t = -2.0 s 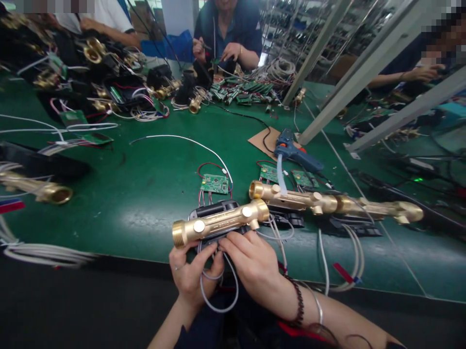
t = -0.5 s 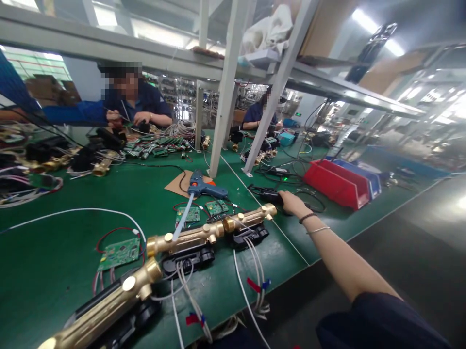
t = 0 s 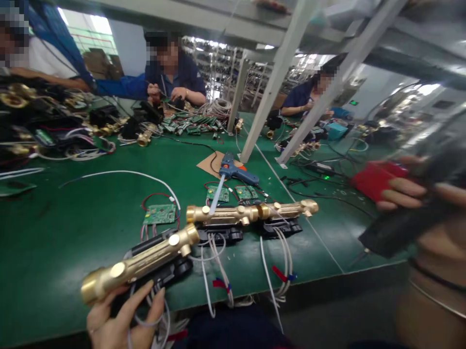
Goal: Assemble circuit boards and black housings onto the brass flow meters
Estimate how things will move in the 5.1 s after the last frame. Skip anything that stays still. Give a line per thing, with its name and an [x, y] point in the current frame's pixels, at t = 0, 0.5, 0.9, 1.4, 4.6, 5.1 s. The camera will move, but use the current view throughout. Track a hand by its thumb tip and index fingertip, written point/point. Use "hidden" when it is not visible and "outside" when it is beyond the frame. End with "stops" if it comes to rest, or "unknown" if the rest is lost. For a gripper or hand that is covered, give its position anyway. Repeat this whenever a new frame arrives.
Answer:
brass flow meter with black housing: hidden [162, 260] [165, 257] [161, 260] [150, 264] [157, 260]
black electric screwdriver: [415, 215] [228, 255] hidden hidden hidden hidden

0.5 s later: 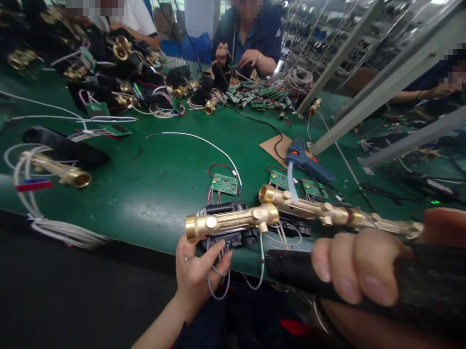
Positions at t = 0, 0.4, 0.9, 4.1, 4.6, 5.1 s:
left hand: [223, 248]/[222, 243] [223, 250]/[222, 244] [222, 251]/[223, 243] [247, 271]/[250, 268] [223, 244]/[221, 243] [215, 247]/[219, 241]

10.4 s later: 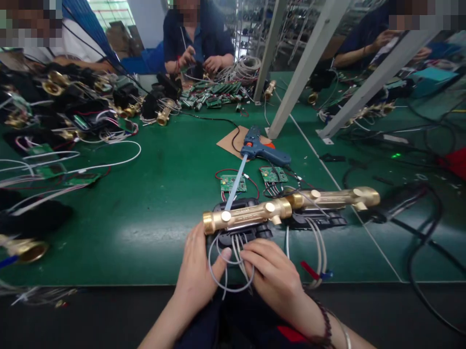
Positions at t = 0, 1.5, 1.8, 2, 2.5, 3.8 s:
brass flow meter with black housing: [246, 217] hidden [229, 214] [227, 214] [239, 213] [245, 218]
small black plastic clip: hidden hidden [328, 153] [330, 150] [277, 250] [245, 234]
right hand: [248, 261]/[239, 259] [366, 165]/[354, 166] [323, 155]/[325, 153] [333, 148]/[334, 150] [286, 253]/[277, 252] [261, 243]/[252, 235]

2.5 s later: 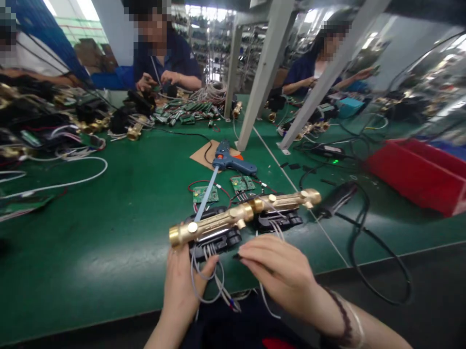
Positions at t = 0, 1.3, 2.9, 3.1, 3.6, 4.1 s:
black electric screwdriver: [337, 201] [337, 201] [275, 208] [259, 204] [254, 201] [250, 190]
small black plastic clip: [238, 256] [215, 246] [218, 247] [212, 248] [211, 248] hidden
left hand: [209, 253]/[190, 229] [208, 257]/[209, 251] stops
right hand: [246, 258]/[237, 257] [229, 252]/[221, 246] [242, 197]/[235, 166] [209, 210]/[218, 185] [197, 212]/[209, 190] [189, 205]/[197, 194]

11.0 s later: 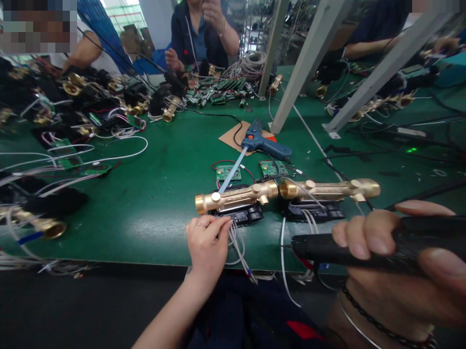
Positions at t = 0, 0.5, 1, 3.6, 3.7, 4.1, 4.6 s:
brass flow meter with black housing: [237, 199] [220, 189] [205, 188] hidden [65, 207] stops
brass flow meter with black housing: [329, 192] [329, 192] [329, 192] [329, 192] [329, 192] [329, 192] [285, 210]
black electric screwdriver: [386, 245] [329, 222] [258, 192] outside outside [447, 210] [428, 210]
right hand: [436, 252]/[413, 212] [366, 224]/[364, 186] [245, 194]/[250, 165] outside/[451, 182] outside [461, 180]/outside [271, 214]/[277, 206]

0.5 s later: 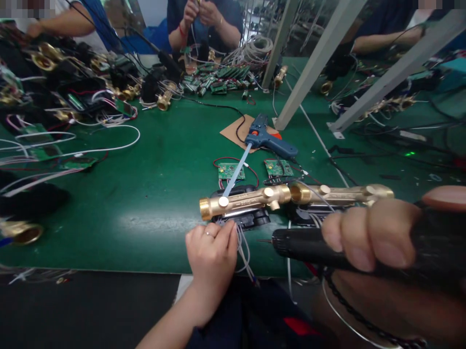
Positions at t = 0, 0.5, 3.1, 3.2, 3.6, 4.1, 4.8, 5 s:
brass flow meter with black housing: [244, 203] [219, 197] hidden hidden hidden hidden hidden hidden
brass flow meter with black housing: [341, 196] [341, 196] [341, 196] [341, 196] [341, 196] [293, 214] [272, 234] [246, 251]
black electric screwdriver: [375, 246] [296, 210] outside outside [452, 218] [432, 217] stops
right hand: [462, 269]/[436, 210] [294, 220]/[292, 176] outside outside outside [280, 219]/[286, 211] [255, 240]/[254, 228] [234, 259]/[231, 246]

